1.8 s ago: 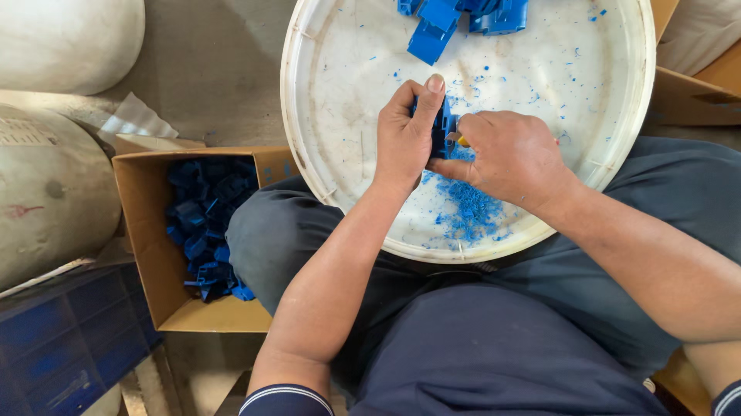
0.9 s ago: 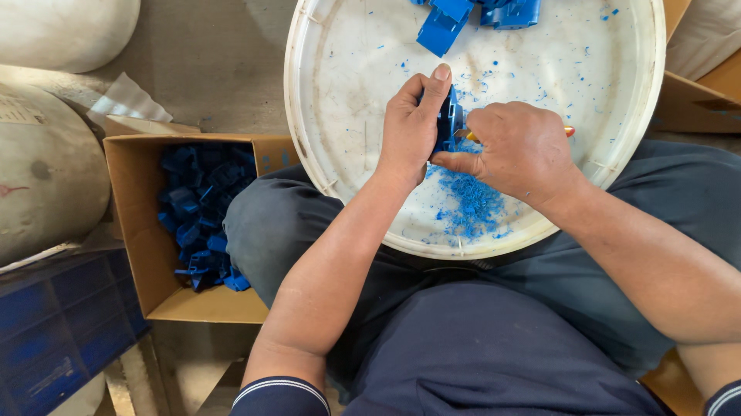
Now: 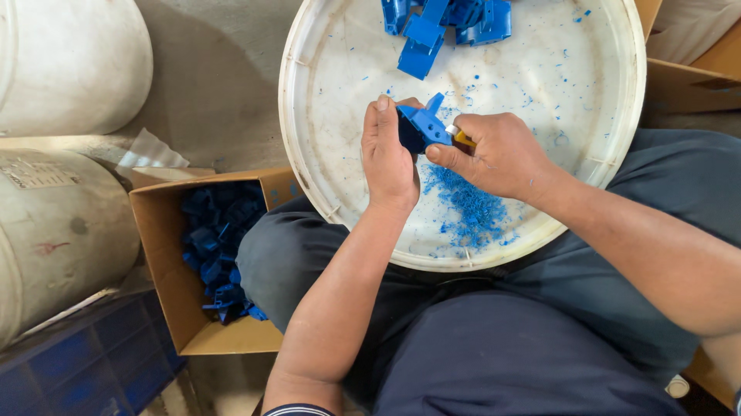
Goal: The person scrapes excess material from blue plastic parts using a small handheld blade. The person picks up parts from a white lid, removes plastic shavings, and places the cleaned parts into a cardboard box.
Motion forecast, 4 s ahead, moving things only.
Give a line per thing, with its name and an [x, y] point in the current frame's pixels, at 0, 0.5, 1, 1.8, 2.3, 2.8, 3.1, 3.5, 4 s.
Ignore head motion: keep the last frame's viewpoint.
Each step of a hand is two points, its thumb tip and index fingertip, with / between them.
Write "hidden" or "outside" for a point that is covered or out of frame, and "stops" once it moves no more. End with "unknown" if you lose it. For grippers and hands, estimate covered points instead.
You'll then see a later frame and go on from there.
blue plastic part: [421, 126] [423, 127] [436, 147] [425, 133] stops
small yellow utility knife: [462, 136] [461, 148] [450, 119] [460, 133] [455, 134] [455, 134] [456, 134] [454, 133] [462, 160]
left hand: [380, 101]/[405, 108] [383, 100]/[407, 111] [418, 102]/[425, 123] [400, 89]/[408, 115] [406, 90]/[413, 116] [409, 89]/[416, 113] [409, 88]/[417, 113] stops
right hand: [429, 158]/[469, 155] [432, 157]/[470, 160] [448, 115]/[467, 114] [431, 169]/[452, 131] [427, 169]/[456, 132] [427, 166]/[457, 135] [427, 167]/[458, 136] [426, 166]/[457, 136] [435, 181]/[473, 170]

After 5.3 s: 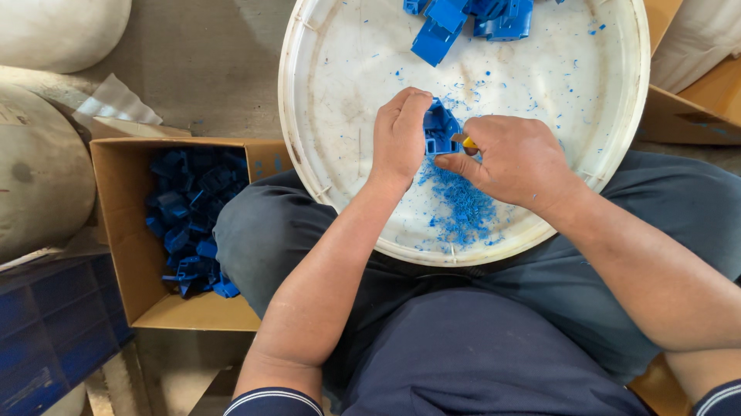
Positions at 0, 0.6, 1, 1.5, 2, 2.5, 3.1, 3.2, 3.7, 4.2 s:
blue plastic part: [439, 128] [432, 120] [448, 122] [448, 137] [445, 145] [443, 145] [440, 133] [440, 137] [447, 142] [448, 144]
small yellow utility knife: [468, 142] [479, 142] [487, 117] [479, 124] [472, 128] [463, 148] [476, 136] [484, 127] stops
left hand: [424, 95]/[436, 110] [409, 94]/[425, 97] [448, 96]/[431, 106] [444, 98]/[441, 124] [443, 105]/[437, 130] [439, 105]/[432, 130] [427, 98]/[433, 106] [427, 93]/[443, 100] [429, 102]/[437, 122] [431, 103]/[443, 119]
right hand: [436, 165]/[478, 155] [448, 167]/[486, 161] [469, 129]/[476, 140] [445, 178]/[472, 136] [437, 191]/[477, 143] [430, 177]/[473, 163] [447, 153]/[466, 152] [460, 142]/[471, 143] [447, 167]/[482, 132] [446, 169]/[485, 140]

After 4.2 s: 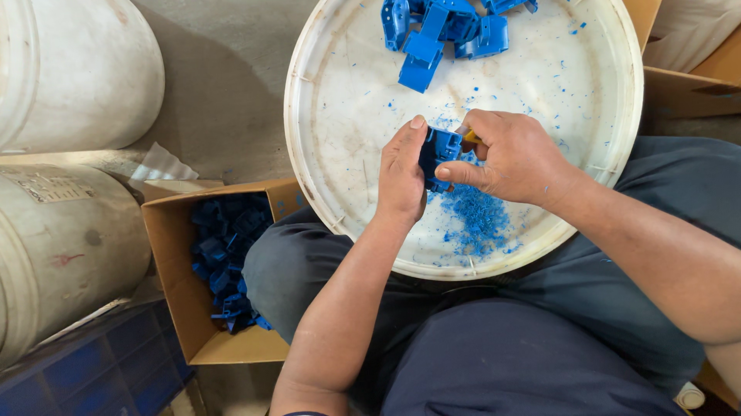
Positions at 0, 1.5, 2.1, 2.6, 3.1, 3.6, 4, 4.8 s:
small yellow utility knife: [470, 136] [468, 146] [464, 133] [464, 128] [470, 136] [463, 153] [461, 138] [458, 141]
left hand: [416, 122]/[430, 134] [407, 119]/[423, 144] [405, 119]/[425, 140] [413, 119]/[433, 141] [404, 122]/[419, 139] [413, 123]/[415, 153] stops
right hand: [439, 182]/[477, 146] [441, 172]/[476, 159] [447, 159]/[456, 135] [460, 132]/[452, 125] [443, 177]/[464, 138] [435, 181]/[476, 168] [432, 180]/[472, 148] [432, 175]/[473, 148]

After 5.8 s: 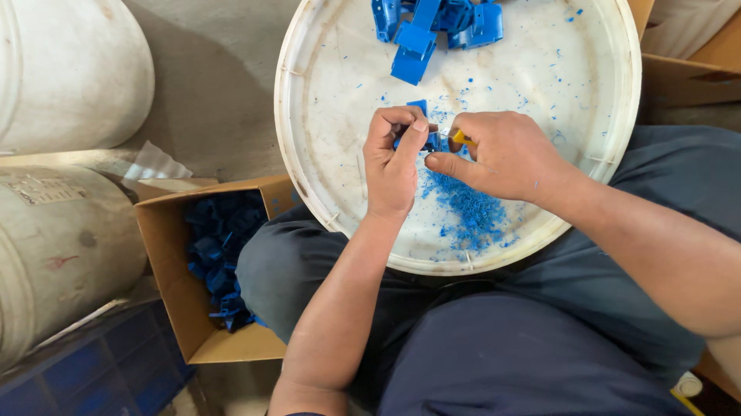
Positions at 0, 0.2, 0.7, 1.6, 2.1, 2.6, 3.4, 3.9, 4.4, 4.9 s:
blue plastic part: [426, 136] [432, 137] [429, 132] [431, 155] [429, 154] [429, 149] [429, 148] [425, 147] stops
small yellow utility knife: [459, 136] [460, 139] [462, 145] [457, 138] [454, 142] [452, 152] [454, 143] [451, 146] [449, 152] [451, 160]
left hand: [420, 127]/[413, 122] [427, 129]/[420, 126] [428, 124]/[420, 124] [421, 119]/[429, 138] [421, 118]/[429, 137] [418, 114]/[425, 134] [418, 111]/[424, 133] [414, 113]/[420, 134] [410, 111]/[417, 133] [402, 110]/[412, 130]
right hand: [432, 168]/[465, 154] [430, 164]/[470, 155] [432, 156]/[470, 163] [431, 200]/[470, 147] [427, 202]/[465, 150] [424, 194]/[464, 157] stops

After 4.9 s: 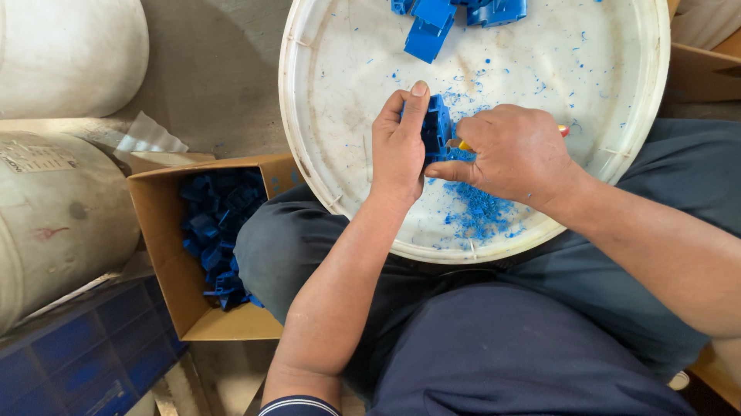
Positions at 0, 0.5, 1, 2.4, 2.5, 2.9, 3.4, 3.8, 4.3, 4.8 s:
blue plastic part: [435, 129] [434, 114] [437, 113] [438, 133] [432, 129] [429, 121] [432, 121] stops
small yellow utility knife: [464, 144] [474, 124] [474, 127] [459, 131] [456, 150] [467, 120] [462, 123] [462, 122] [464, 123] [461, 129]
left hand: [417, 88]/[426, 111] [397, 92]/[411, 101] [397, 96]/[412, 103] [417, 91]/[426, 112] [407, 86]/[418, 109] [398, 79]/[409, 102] [405, 81]/[413, 106] [403, 81]/[411, 105] [405, 78]/[414, 105] [416, 79]/[423, 105]
right hand: [433, 177]/[475, 148] [440, 150]/[477, 139] [442, 142]/[480, 145] [463, 128]/[479, 124] [457, 146]/[472, 142] [437, 159]/[461, 120] [436, 157]/[464, 126] [436, 156]/[463, 124] [437, 156]/[466, 125] [436, 157]/[466, 130]

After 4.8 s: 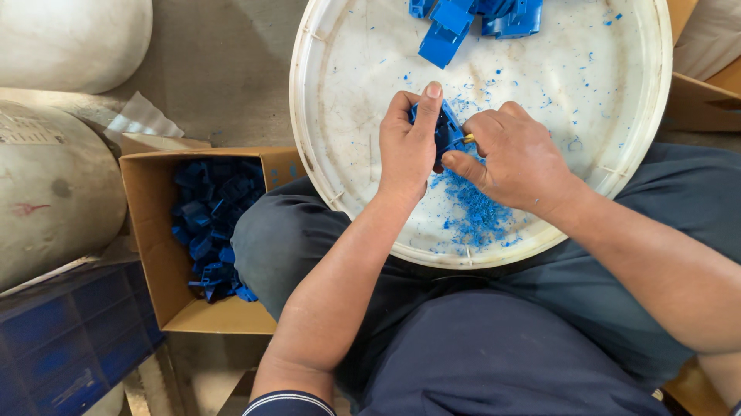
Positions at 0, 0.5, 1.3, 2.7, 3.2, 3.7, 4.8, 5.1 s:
blue plastic part: [446, 131] [446, 136] [450, 141] [465, 111] [423, 117] [435, 129] [436, 124] [431, 123]
small yellow utility knife: [469, 139] [477, 135] [481, 151] [500, 128] [460, 135] [450, 149] [451, 144] [456, 137]
left hand: [431, 87]/[434, 113] [432, 90]/[433, 118] [443, 87]/[438, 119] [437, 102]/[440, 101] [406, 96]/[406, 93] [423, 109]/[420, 113] [421, 102]/[419, 113] [416, 105]/[414, 116]
right hand: [443, 165]/[474, 141] [449, 173]/[474, 133] [450, 182]/[485, 152] [476, 118]/[482, 116] [472, 147]/[453, 134] [455, 161]/[456, 169] [465, 163]/[455, 146] [463, 154]/[457, 140]

